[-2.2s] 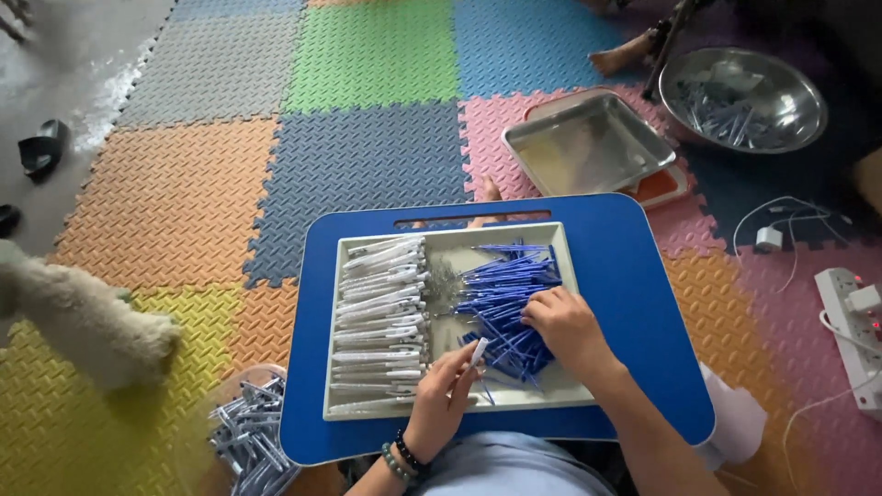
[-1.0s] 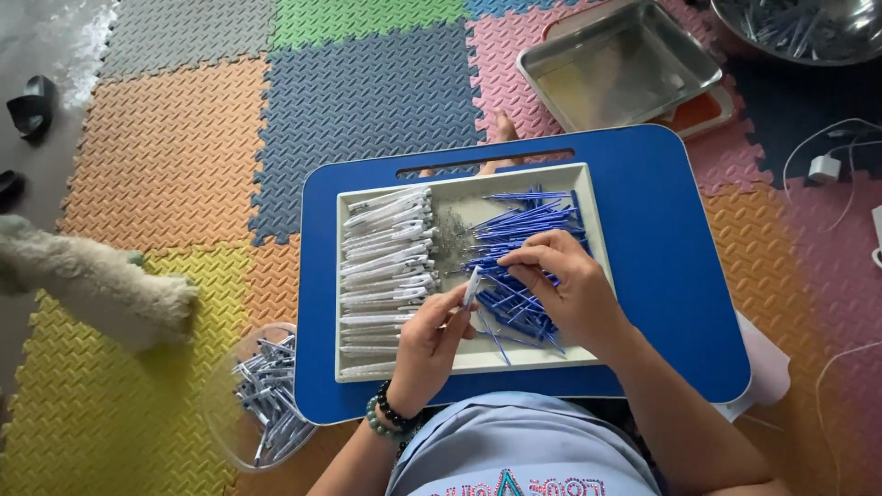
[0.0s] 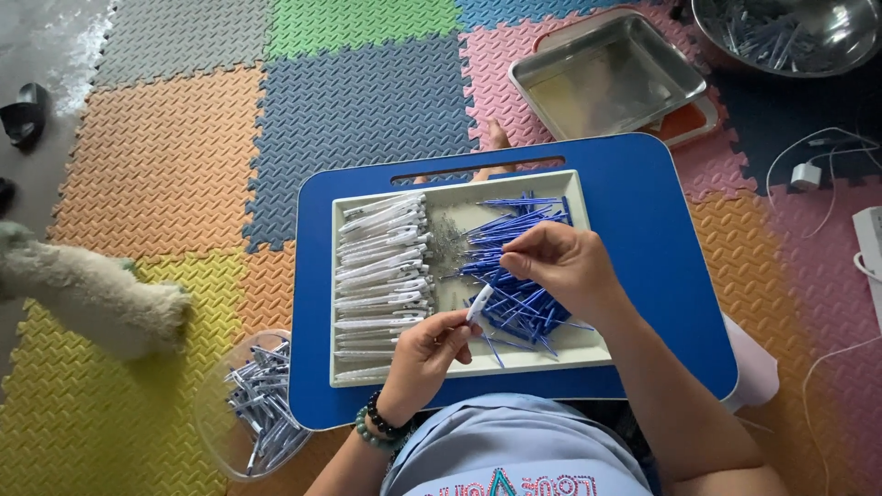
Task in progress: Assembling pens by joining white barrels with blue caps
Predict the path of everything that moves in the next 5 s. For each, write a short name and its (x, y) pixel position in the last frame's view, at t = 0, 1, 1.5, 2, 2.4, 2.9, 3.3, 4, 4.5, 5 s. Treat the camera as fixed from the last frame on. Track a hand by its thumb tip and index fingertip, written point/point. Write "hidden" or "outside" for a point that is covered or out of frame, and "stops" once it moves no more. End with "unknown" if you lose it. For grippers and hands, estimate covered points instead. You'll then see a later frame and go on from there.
white pen barrel: (478, 304) (473, 301) (256, 312) hidden hidden hidden hidden hidden hidden hidden
white pen barrel: hidden hidden hidden hidden hidden (420, 335) (462, 315) (469, 323) (447, 332) (451, 320)
left hand: (467, 336)/(476, 313) (458, 332)/(467, 317) (270, 340)/(263, 324) (293, 347)/(285, 336) (405, 374)/(405, 366) (425, 349)/(420, 323) (468, 338)/(463, 301) (469, 344)/(470, 311) (449, 334)/(436, 287) (452, 340)/(453, 300)
right hand: (507, 264)/(507, 252) (493, 284)/(486, 279) (476, 291)/(476, 293) (463, 311)/(461, 306) (470, 304)/(466, 295) (475, 306)/(476, 292) (484, 293)/(480, 279) (494, 304)/(487, 293) (516, 292)/(520, 288) (514, 298)/(508, 287)

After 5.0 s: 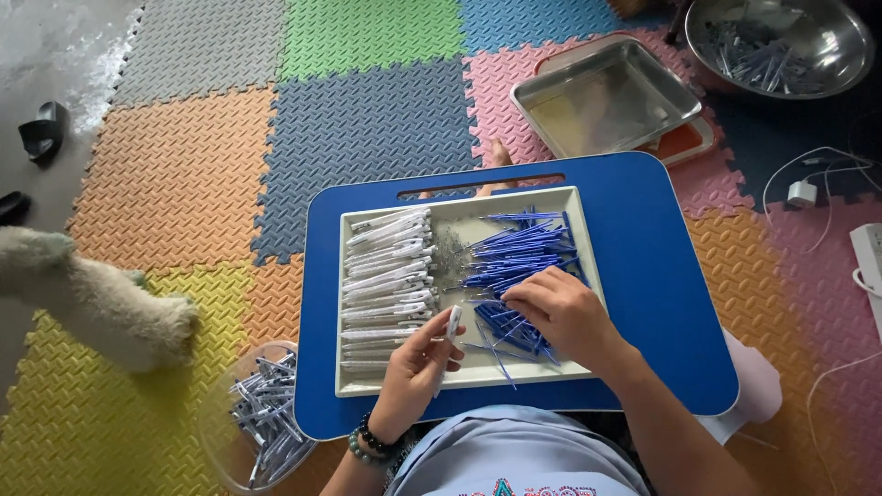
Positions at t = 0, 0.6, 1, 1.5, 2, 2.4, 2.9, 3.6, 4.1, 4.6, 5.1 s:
white pen barrel: (451, 331) (467, 332) (446, 336) (462, 330) (465, 329) (472, 328) (477, 320) (470, 319) (469, 317) (396, 327) (266, 391)
blue pen cap: hidden hidden hidden hidden (480, 304) (485, 306) (495, 293) hidden hidden hidden hidden
left hand: (451, 350)/(452, 311) (457, 358)/(466, 322) (445, 348)/(445, 308) (455, 354)/(463, 318) (457, 354)/(466, 320) (459, 354)/(472, 325) (462, 349)/(477, 319) (460, 346)/(470, 319) (449, 351)/(462, 333) (401, 342)/(405, 317) (273, 401)/(270, 396)
right hand: (511, 309)/(506, 298) (488, 319)/(474, 300) (518, 293)/(510, 287) (485, 314)/(479, 305) (491, 297)/(480, 274) (495, 298)/(488, 288) (504, 284)/(496, 272) (483, 302)/(480, 305) (486, 295)/(476, 295) (555, 209)/(554, 196) (485, 302)/(487, 301)

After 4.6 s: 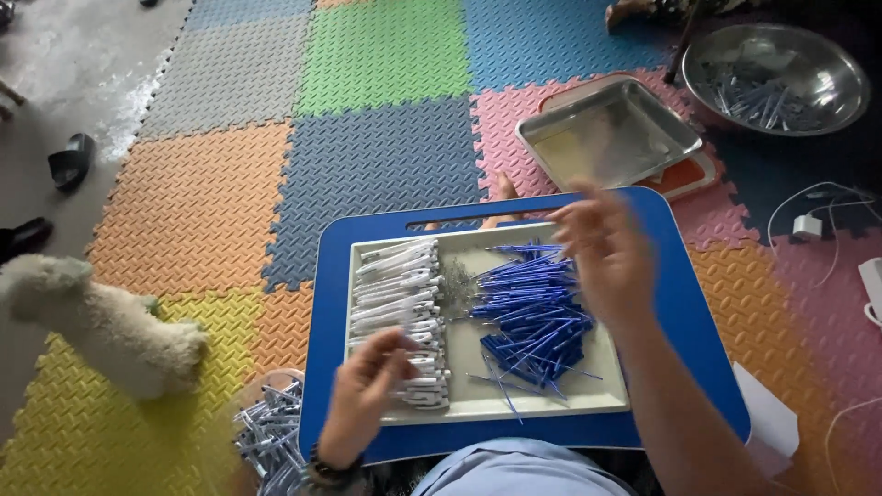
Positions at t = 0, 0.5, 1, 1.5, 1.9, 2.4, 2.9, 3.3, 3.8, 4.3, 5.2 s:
white pen barrel: (400, 347) (266, 411) hidden hidden hidden hidden hidden hidden hidden hidden hidden
white pen barrel: hidden hidden hidden hidden hidden hidden hidden (417, 298) (462, 346) (462, 365) (476, 379)
left hand: (404, 363)/(408, 337) (273, 422)/(270, 417) (300, 436)/(291, 429) (283, 381)/(274, 364) (357, 363)/(355, 341) (353, 284)/(355, 265) (363, 268)/(370, 258) (396, 290)/(389, 271) (478, 365)/(472, 346) (470, 379)/(466, 355) (483, 389)/(485, 367)
right hand: (556, 233)/(555, 221) (488, 323)/(489, 322) (493, 324)/(489, 320) (476, 324)/(476, 320) (487, 322)/(480, 303) (520, 308)/(517, 296) (516, 310)/(514, 301) (534, 318)/(529, 306) (468, 350)/(469, 341) (465, 368)/(464, 354) (481, 373)/(488, 366)

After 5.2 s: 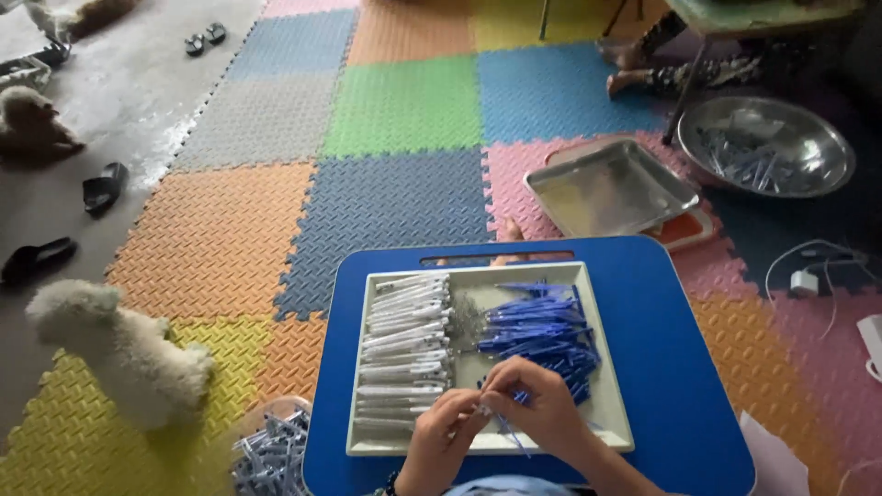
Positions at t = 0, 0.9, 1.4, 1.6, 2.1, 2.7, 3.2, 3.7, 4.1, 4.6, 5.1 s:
white pen barrel: (481, 411) (440, 391) (472, 374) (476, 371) (465, 373) (423, 381) (479, 384) (489, 385) (494, 380) stops
blue pen cap: hidden hidden hidden hidden hidden (468, 390) (495, 346) (495, 348) (504, 340) (513, 338) (510, 348)
left hand: (487, 421)/(490, 399) (442, 395)/(440, 359) (473, 392)/(472, 354) (477, 391)/(477, 352) (465, 395)/(466, 356) (424, 390)/(418, 349) (482, 404)/(478, 366) (486, 404)/(493, 378) stops
right hand: (486, 404)/(494, 397) (514, 418)/(509, 401) (554, 343)/(561, 316) (542, 334)/(546, 303) (470, 347)/(478, 320) (478, 393)/(483, 392) (498, 367)/(490, 326) (491, 368)/(492, 331) (497, 361)/(502, 324) (505, 361)/(514, 326) (509, 364)/(511, 334)

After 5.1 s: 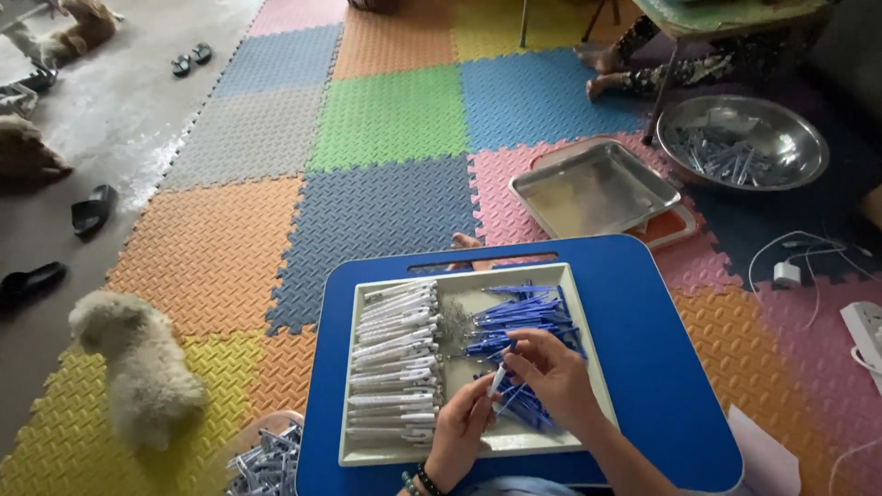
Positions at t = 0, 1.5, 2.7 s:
white pen barrel: (498, 379) (490, 388) (249, 416)
left hand: (489, 404)/(496, 377) (469, 424)/(487, 409) (251, 452)/(249, 444)
right hand: (507, 366)/(508, 336) (506, 362)/(502, 360) (489, 370)/(492, 369)

